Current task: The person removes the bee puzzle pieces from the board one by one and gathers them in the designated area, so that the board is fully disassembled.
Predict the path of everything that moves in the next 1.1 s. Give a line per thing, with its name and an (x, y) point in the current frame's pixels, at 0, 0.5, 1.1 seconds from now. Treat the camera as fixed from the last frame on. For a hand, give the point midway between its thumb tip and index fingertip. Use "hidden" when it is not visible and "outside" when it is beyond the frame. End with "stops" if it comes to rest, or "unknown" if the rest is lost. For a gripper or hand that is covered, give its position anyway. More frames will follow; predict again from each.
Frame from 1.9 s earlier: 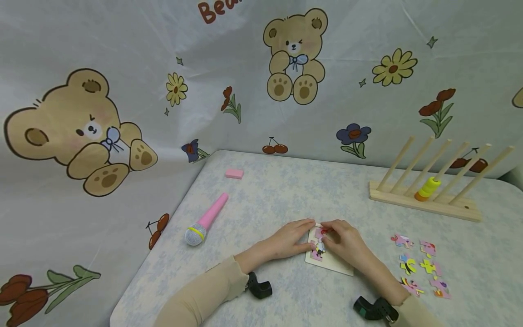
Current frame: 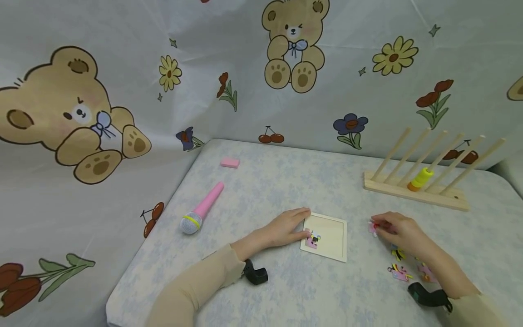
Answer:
right hand: (379, 226) (352, 216) unknown

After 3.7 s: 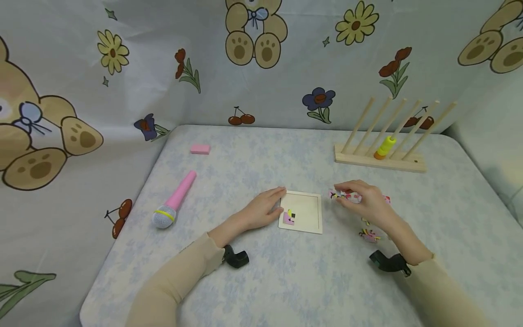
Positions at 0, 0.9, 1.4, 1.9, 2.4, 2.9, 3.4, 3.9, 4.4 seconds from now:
puzzle piece with black and white pattern: (336, 194) (352, 213) (352, 213) (352, 213) (352, 213) (352, 213) (352, 213) (352, 213) hidden
right hand: (340, 196) (356, 213) (331, 206) (299, 216) stops

